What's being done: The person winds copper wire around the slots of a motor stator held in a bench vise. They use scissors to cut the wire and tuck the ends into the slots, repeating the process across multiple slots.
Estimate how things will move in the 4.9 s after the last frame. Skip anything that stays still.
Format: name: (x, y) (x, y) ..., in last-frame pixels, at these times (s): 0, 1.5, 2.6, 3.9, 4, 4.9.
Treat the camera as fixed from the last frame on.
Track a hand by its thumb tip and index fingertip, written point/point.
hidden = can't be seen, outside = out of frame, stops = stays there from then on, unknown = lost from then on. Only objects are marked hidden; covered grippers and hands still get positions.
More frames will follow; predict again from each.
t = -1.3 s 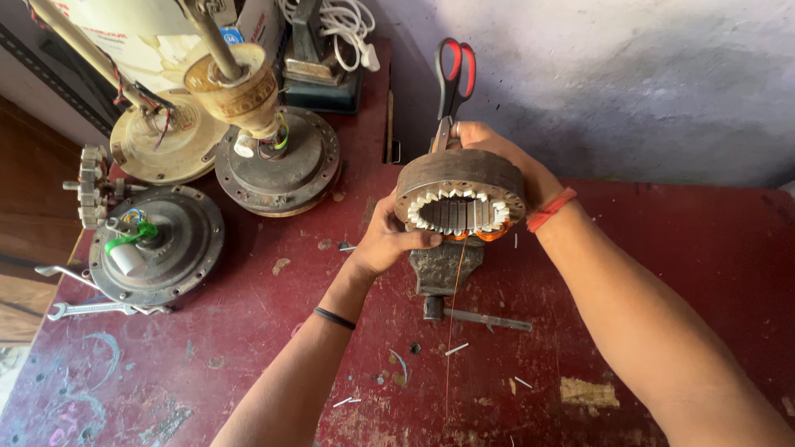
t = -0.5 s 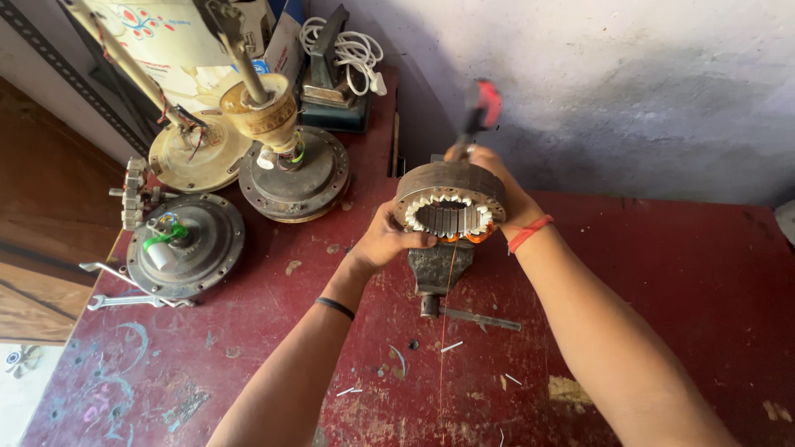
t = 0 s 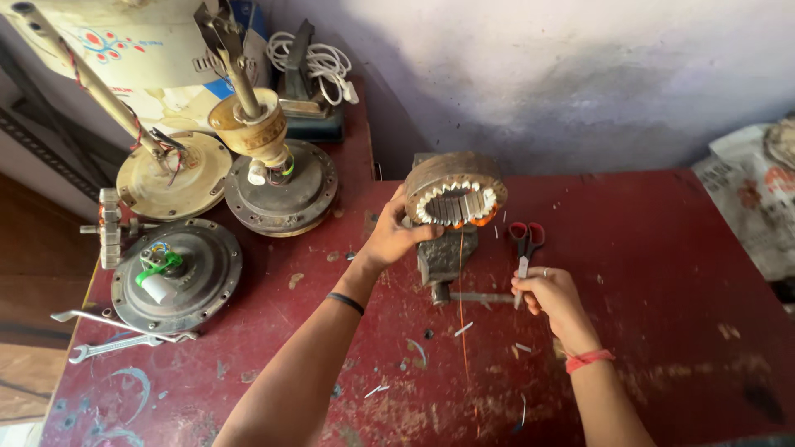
thin copper wire strand: (462, 320) (462, 320) (465, 310) (446, 330) (446, 331) (480, 350)
left hand: (439, 232)/(441, 195) (441, 231)/(438, 194) (439, 231)/(441, 201) (457, 279)/(457, 264) (458, 278)/(457, 264) (434, 245)/(402, 236)
right hand: (518, 277)/(514, 281) (464, 222)/(477, 175) (467, 309)/(467, 312) (434, 387)/(428, 378) (437, 390)/(430, 384) (472, 214)/(475, 216)

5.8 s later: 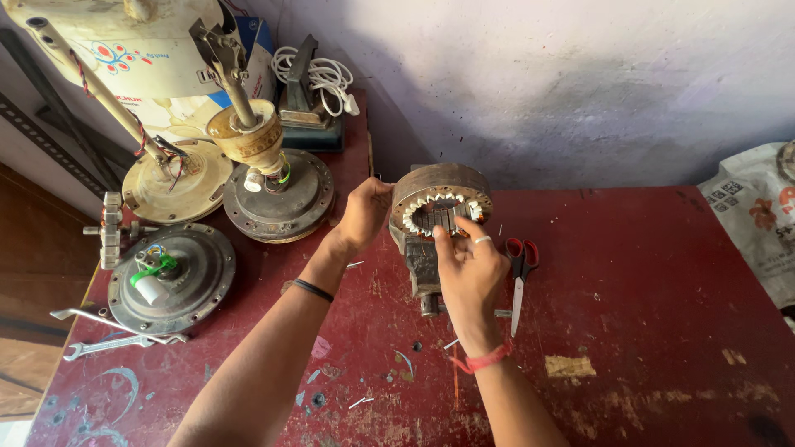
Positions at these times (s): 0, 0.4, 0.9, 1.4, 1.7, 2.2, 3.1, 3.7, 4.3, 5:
thin copper wire strand: (453, 335) (452, 270) (457, 270) (463, 255) (466, 257) (465, 259) (470, 299) (473, 324) stops
left hand: (387, 185)/(411, 203) (385, 217)/(418, 199) (426, 246)/(429, 199) (431, 247)/(431, 195) (431, 250)/(431, 196) (430, 247)/(426, 191) (428, 246)/(427, 201) (430, 244)/(431, 212) stops
right hand: (443, 231)/(454, 222) (449, 275)/(452, 267) (449, 257)/(457, 246) (454, 242)/(452, 246) (458, 244)/(456, 260) (457, 252)/(455, 272) (470, 259)/(516, 205) (449, 242)/(456, 198) (452, 236)/(462, 193) (449, 241)/(454, 204)

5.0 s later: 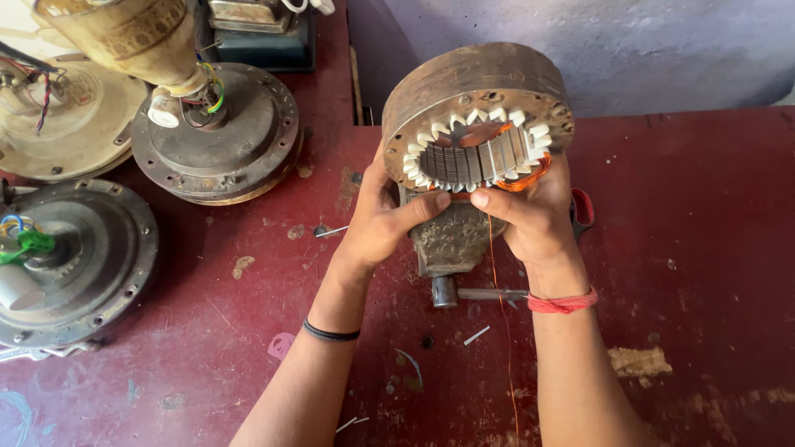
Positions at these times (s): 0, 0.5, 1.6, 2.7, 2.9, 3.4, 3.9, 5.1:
thin copper wire strand: (506, 323) (506, 323) (479, 227) (466, 320) (473, 313) (471, 317) (489, 306) (454, 302)
left hand: (447, 201)/(442, 143) (446, 199)/(438, 138) (451, 197)/(439, 139) (448, 199)/(439, 140) (445, 197)/(438, 138) (447, 199)/(436, 138) (451, 199)/(439, 135) (443, 254)/(479, 237)
right hand: (478, 196)/(486, 133) (482, 191)/(495, 125) (462, 237)/(486, 243) (471, 224)/(508, 200) (481, 209)/(493, 195) (479, 206)/(492, 193) (488, 374)/(494, 364) (455, 381)/(446, 320)

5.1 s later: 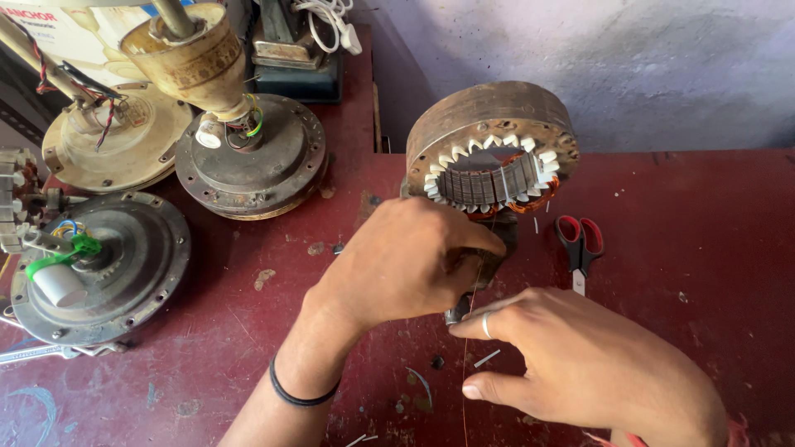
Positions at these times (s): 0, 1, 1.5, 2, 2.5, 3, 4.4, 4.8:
thin copper wire strand: (470, 317) (542, 296) (539, 233) (514, 302) (506, 301) (489, 301) (509, 289) (507, 295)
left hand: (463, 266)/(497, 252) (474, 259)/(478, 252) (471, 247)/(476, 241) (430, 237)/(397, 138) (470, 216)/(453, 145) (472, 213)/(458, 146) (468, 222)/(465, 160) (465, 224)/(461, 151)
right hand: (473, 389)/(463, 332) (521, 234)/(513, 207) (574, 270)/(553, 249) (491, 220)/(475, 176) (486, 207)/(472, 165) (471, 209)/(469, 160) (493, 210)/(496, 186) (493, 246)/(494, 234)

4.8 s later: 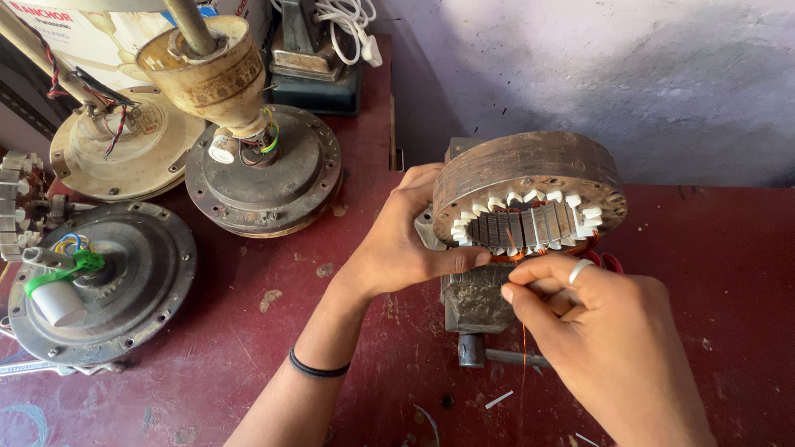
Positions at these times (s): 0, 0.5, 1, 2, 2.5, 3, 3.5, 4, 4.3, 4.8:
thin copper wire strand: (524, 341) (523, 341) (522, 341) (524, 366) (524, 366) (524, 366) (524, 366) (524, 366) (529, 408) outside
left hand: (484, 265)/(484, 186) (484, 267)/(481, 184) (493, 271)/(489, 186) (479, 263)/(488, 177) (476, 261)/(482, 195) (477, 267)/(485, 194) (474, 269)/(476, 184) (482, 269)/(493, 212) (486, 275)/(502, 216) (485, 263)/(495, 208)
right hand: (514, 291)/(515, 277) (515, 284)/(517, 261) (515, 285)/(518, 260) (516, 256)/(530, 187) (514, 262)/(522, 203) (512, 266)/(512, 211) (514, 269)/(528, 198) (516, 263)/(524, 196) (539, 287)/(575, 267) (524, 291)/(539, 293)

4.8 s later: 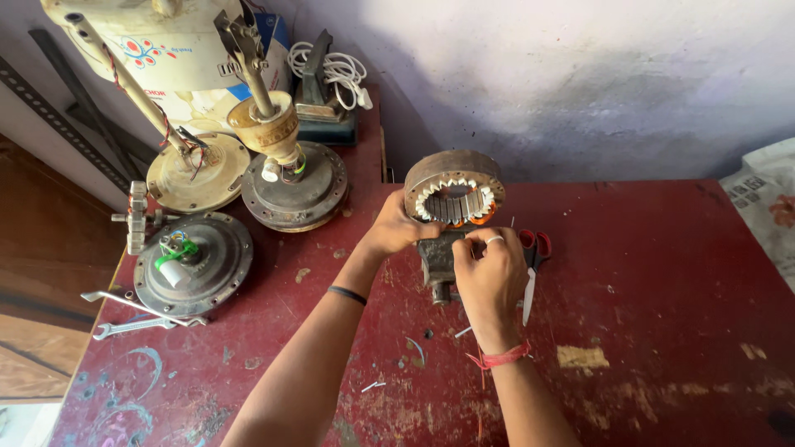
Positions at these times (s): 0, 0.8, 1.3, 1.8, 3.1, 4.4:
thin copper wire strand: (478, 348) (462, 334) (463, 319) (460, 328) (453, 333) (468, 342)
left hand: (442, 229)/(447, 197) (446, 228)/(449, 197) (444, 231)/(447, 198) (447, 229)/(450, 196) (452, 297)/(459, 277) (443, 236)/(437, 230)
right hand: (464, 242)/(472, 243) (465, 247)/(477, 241) (465, 368)/(465, 372) (465, 252)/(476, 245) (440, 365)/(456, 334) (470, 239)/(476, 228)

